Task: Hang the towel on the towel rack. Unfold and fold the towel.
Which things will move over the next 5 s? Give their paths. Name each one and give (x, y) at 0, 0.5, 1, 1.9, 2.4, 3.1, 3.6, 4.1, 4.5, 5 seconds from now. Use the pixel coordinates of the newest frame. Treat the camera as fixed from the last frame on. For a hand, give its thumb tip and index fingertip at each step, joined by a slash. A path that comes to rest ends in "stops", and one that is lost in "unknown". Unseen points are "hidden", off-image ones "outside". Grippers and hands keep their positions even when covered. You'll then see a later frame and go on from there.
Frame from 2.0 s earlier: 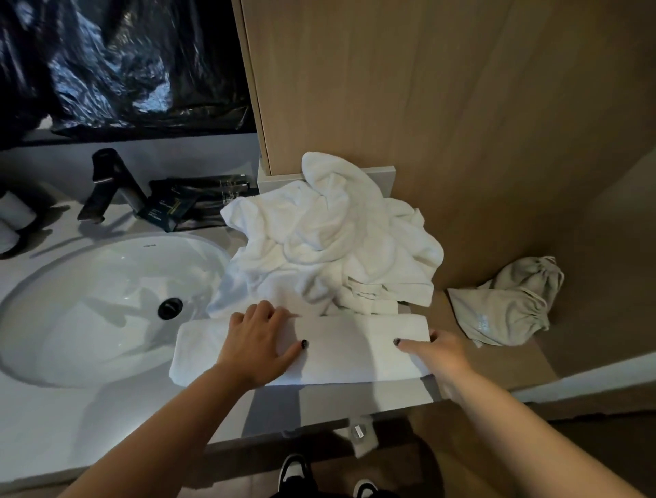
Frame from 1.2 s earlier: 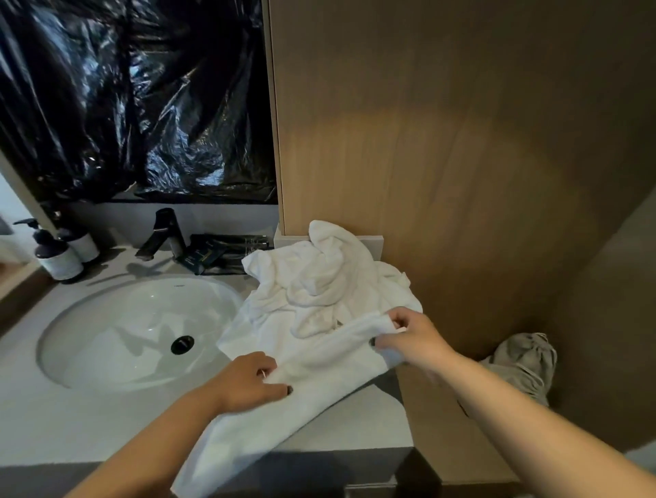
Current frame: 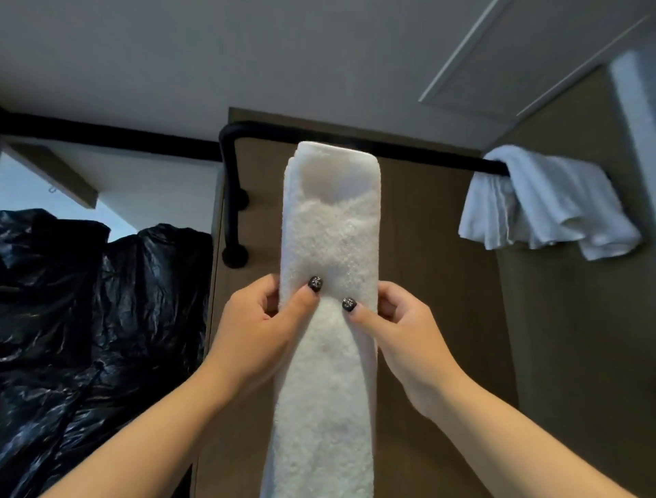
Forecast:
white towel folded into a narrow strip: (328, 334) (396, 261) (447, 171) (475, 193) (471, 193) (462, 192) stops
left hand: (320, 281)/(313, 292) (396, 266)/(381, 259) (459, 224)/(435, 201) (483, 215)/(468, 201) (461, 200)/(445, 189) (470, 212)/(464, 203) (444, 219)/(446, 228) (350, 260)/(335, 245) (238, 372)/(236, 329) outside/(167, 494)
right hand: (347, 306)/(348, 294) (406, 201)/(408, 198) (455, 124)/(457, 123) (439, 131)/(444, 148) (449, 125)/(453, 146) (476, 188)/(476, 156) (491, 175)/(476, 156) (394, 240)/(389, 210) (293, 352)/(300, 317) outside/(258, 471)

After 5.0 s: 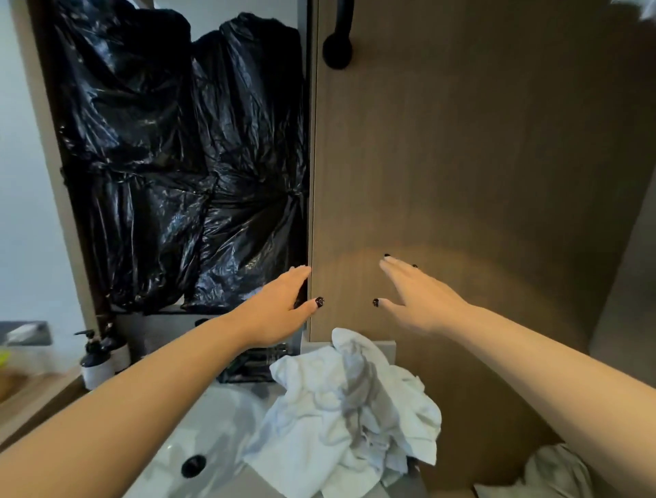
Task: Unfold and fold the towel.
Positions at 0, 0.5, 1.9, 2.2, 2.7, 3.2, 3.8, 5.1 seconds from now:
white hand towel: (328, 395) (352, 385) (353, 331) (337, 347) (317, 430) (336, 442) (391, 407) (420, 483)
left hand: (318, 299)/(310, 261) (331, 364)/(322, 338) (337, 254)/(343, 238) (286, 301)/(290, 293) (269, 303)/(274, 310) (302, 330)/(297, 326) (290, 355)/(294, 359) (354, 350)/(360, 365)
right hand: (374, 296)/(379, 256) (378, 357)/(373, 331) (367, 262)/(366, 259) (369, 244)/(365, 236) (349, 334)/(331, 323) (343, 308)/(353, 315) (417, 307)/(440, 317) (425, 381)/(435, 396)

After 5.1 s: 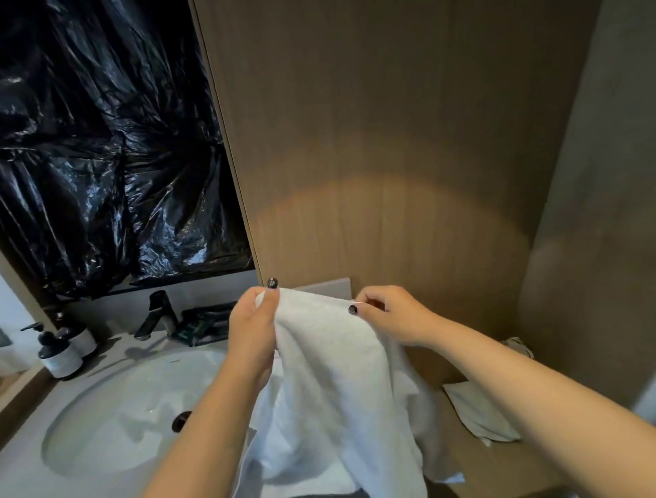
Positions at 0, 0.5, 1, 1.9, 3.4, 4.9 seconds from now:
white hand towel: (338, 395) (390, 387) (474, 368) (415, 382) (280, 443) (336, 422)
left hand: (275, 291)/(281, 303) (307, 251)/(305, 269) (444, 279)/(443, 261) (346, 290)/(351, 303) (233, 363)/(238, 361) (282, 342)/(268, 336)
right hand: (351, 307)/(361, 318) (446, 318)/(458, 337) (476, 259)/(486, 275) (423, 285)/(455, 306) (318, 373)/(327, 386) (386, 328)/(362, 321)

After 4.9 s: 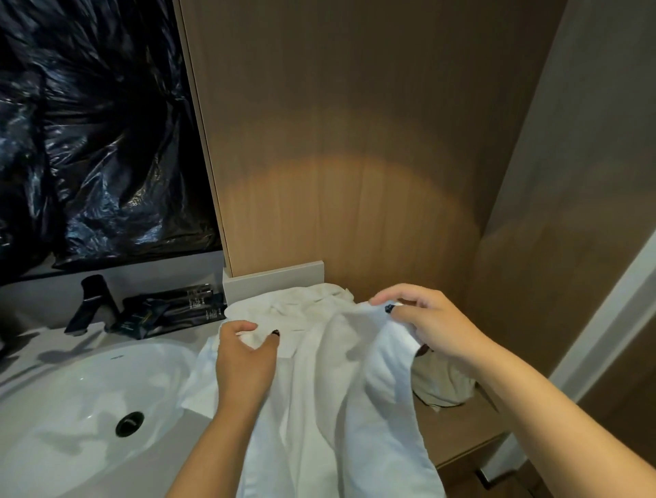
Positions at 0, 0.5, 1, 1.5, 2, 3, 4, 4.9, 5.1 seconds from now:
white hand towel: (343, 411) (331, 426) (334, 441) (330, 459) (328, 477) (371, 377) (368, 354) (362, 358) (353, 366)
left hand: (273, 331)/(256, 325) (312, 334)/(295, 322) (322, 348)/(323, 326) (319, 347)/(300, 350) (324, 377)/(302, 374) (347, 383)/(335, 391) (259, 290)/(261, 312) (245, 300)/(237, 276) (231, 285)/(229, 293)
right hand: (393, 312)/(369, 305) (363, 339)/(363, 349) (347, 339)/(335, 346) (343, 339)/(346, 342) (342, 343)/(329, 330) (368, 213)/(367, 219) (511, 213)/(501, 224) (498, 246)/(493, 242) (479, 260)/(474, 250)

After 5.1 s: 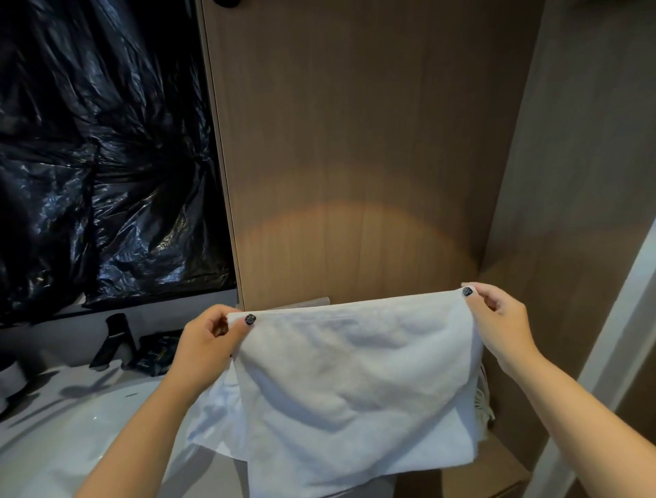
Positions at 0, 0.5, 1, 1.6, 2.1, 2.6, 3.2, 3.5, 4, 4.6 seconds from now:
white hand towel: (359, 390) (355, 420) (332, 452) (302, 413) (296, 406) (305, 420) (309, 420) (308, 427) (303, 433) (302, 433)
left hand: (250, 316)/(249, 323) (221, 342)/(229, 354) (212, 416)/(197, 425) (217, 354)/(212, 359) (283, 366)/(276, 347) (269, 382)/(259, 361) outside/(219, 487) outside outside outside
right hand: (467, 291)/(462, 283) (443, 312)/(436, 312) (403, 345)/(400, 346) (356, 327)/(358, 322) (297, 363)/(292, 344) (313, 360)/(321, 335) (290, 473)/(281, 438) outside/(283, 463) outside/(285, 462) outside/(278, 483)

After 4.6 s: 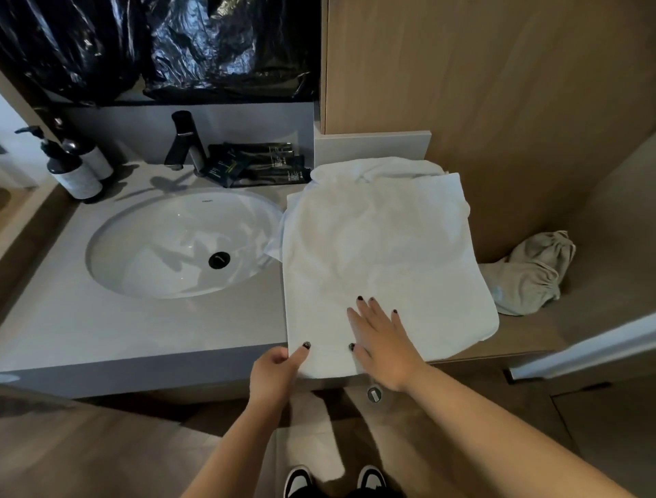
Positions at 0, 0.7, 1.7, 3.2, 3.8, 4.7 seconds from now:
white hand towel: (379, 272) (378, 276) (376, 277) (401, 248) (375, 232) (369, 231)
left hand: (305, 347)/(297, 369) (303, 353)/(310, 365) (281, 343)/(284, 348) (275, 276)/(279, 273) (273, 195)/(275, 211) (290, 194)/(298, 196)
right hand: (353, 338)/(349, 306) (353, 350)/(355, 349) (498, 338)/(489, 336) (515, 274)/(510, 267) (477, 193)/(472, 195) (453, 186)/(449, 186)

